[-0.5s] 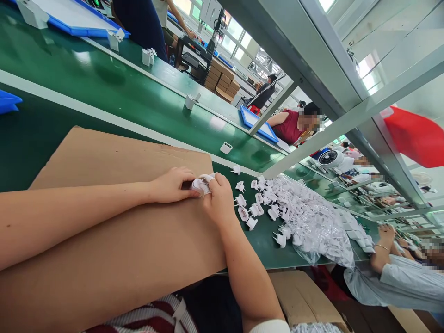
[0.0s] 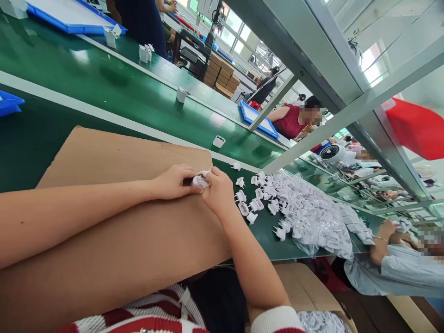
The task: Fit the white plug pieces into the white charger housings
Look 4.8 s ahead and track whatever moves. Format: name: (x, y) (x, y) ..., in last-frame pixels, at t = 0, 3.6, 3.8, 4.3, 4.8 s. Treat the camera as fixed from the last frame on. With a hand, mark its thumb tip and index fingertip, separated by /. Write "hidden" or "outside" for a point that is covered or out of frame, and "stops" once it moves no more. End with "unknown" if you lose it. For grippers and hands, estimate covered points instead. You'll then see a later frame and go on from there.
white charger housing: (219, 142) (183, 132) (207, 182) (210, 189) (203, 188)
white plug piece: hidden (216, 177) (216, 178) (211, 180) (205, 182)
left hand: (202, 190)/(197, 188) (188, 138)/(184, 132) (199, 181)/(200, 175) (204, 198)/(203, 185) (204, 195)/(196, 191)
right hand: (209, 186)/(202, 186) (213, 176)/(215, 170) (216, 178)/(215, 173) (212, 182)/(209, 171) (210, 189)/(199, 179)

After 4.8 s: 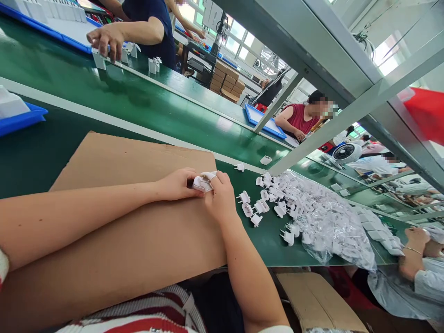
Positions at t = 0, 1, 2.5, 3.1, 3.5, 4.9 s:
white charger housing: (199, 184) (197, 184) outside hidden hidden hidden
white plug piece: (207, 181) (204, 184) outside hidden hidden hidden
white charger housing: (266, 160) (266, 160) (266, 160) (266, 160) (266, 160) (205, 185)
white plug piece: hidden hidden (228, 175) (224, 169) (201, 189) (211, 185)
left hand: (206, 194)/(199, 191) (204, 195)/(200, 192) outside unknown
right hand: (211, 188)/(201, 179) (212, 188)/(201, 184) (228, 177)/(227, 168) (222, 174)/(218, 164) (199, 192)/(194, 186) (213, 188)/(203, 178)

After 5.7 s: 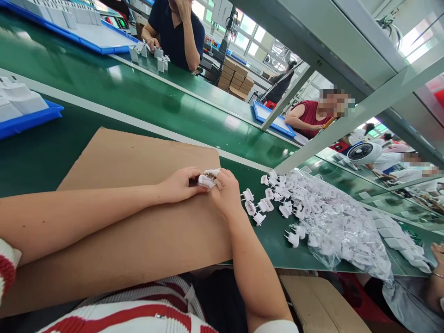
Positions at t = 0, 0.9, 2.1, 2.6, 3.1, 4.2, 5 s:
white charger housing: (204, 181) (204, 181) (38, 124) hidden hidden hidden hidden
white plug piece: (210, 179) (209, 178) (35, 119) hidden hidden hidden hidden
left hand: (209, 189)/(205, 183) (209, 187)/(205, 185) (75, 135)/(60, 118) unknown
right hand: (215, 184)/(204, 176) (216, 185)/(207, 182) (203, 182)/(212, 166) (197, 189)/(199, 178) (198, 189)/(197, 177) (204, 187)/(198, 180) (204, 188)/(199, 183)

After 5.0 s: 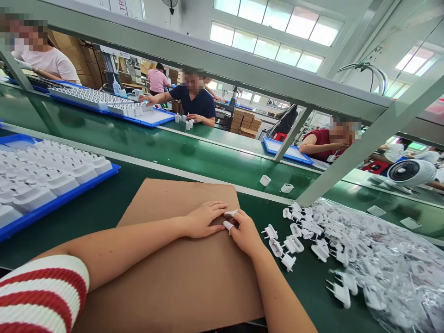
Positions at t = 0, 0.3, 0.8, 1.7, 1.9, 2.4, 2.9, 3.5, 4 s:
white charger housing: (265, 180) (265, 180) (265, 180) (265, 180) (265, 180) (265, 180) (265, 180) (258, 211) (244, 215)
white plug piece: (271, 232) (271, 232) (271, 232) (271, 232) (268, 230) (260, 223) (256, 209) (263, 206) (244, 213)
left hand: (224, 228)/(229, 214) (225, 228)/(230, 214) (225, 228)/(230, 214) (225, 228)/(230, 213) (225, 228)/(230, 213) (226, 226)/(230, 211) (227, 175)/(220, 160) (236, 214)/(240, 201) (237, 222)/(235, 217)
right hand: (228, 223)/(224, 219) (228, 224)/(223, 216) (229, 224)/(224, 218) (229, 224)/(224, 220) (244, 226)/(242, 212) (262, 228)/(261, 218) (252, 210)/(251, 204) (255, 201)/(254, 199) (246, 218)/(235, 209)

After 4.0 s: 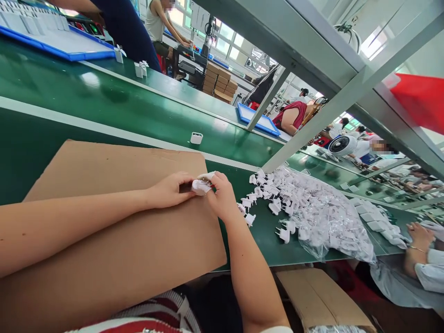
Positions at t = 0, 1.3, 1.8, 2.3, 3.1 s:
white charger housing: (198, 187) (198, 196) (130, 115) (104, 108) (104, 108)
white plug piece: (205, 184) (203, 189) (129, 108) (100, 98) (100, 98)
white charger housing: (196, 139) (196, 139) (196, 139) (147, 121) (195, 191)
white plug piece: hidden hidden (236, 198) (220, 185) (202, 185)
left hand: (199, 193)/(199, 188) (202, 193)/(201, 185) (143, 123)/(131, 119) (155, 129)/(151, 119) (200, 199)/(197, 193)
right hand: (209, 189)/(198, 180) (204, 188)/(204, 174) (239, 199)/(235, 195) (216, 184)/(223, 179) (205, 186)/(199, 179)

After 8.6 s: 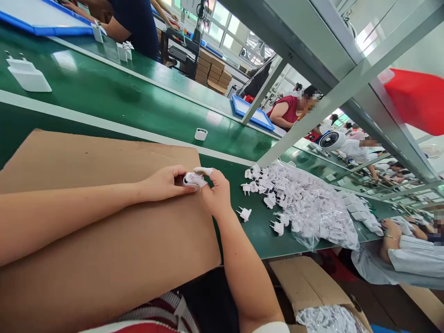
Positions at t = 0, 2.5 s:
white charger housing: (201, 134) (149, 107)
left hand: (195, 190)/(192, 184) (166, 110)/(148, 80)
right hand: (203, 181)/(194, 171) (238, 179)/(239, 173)

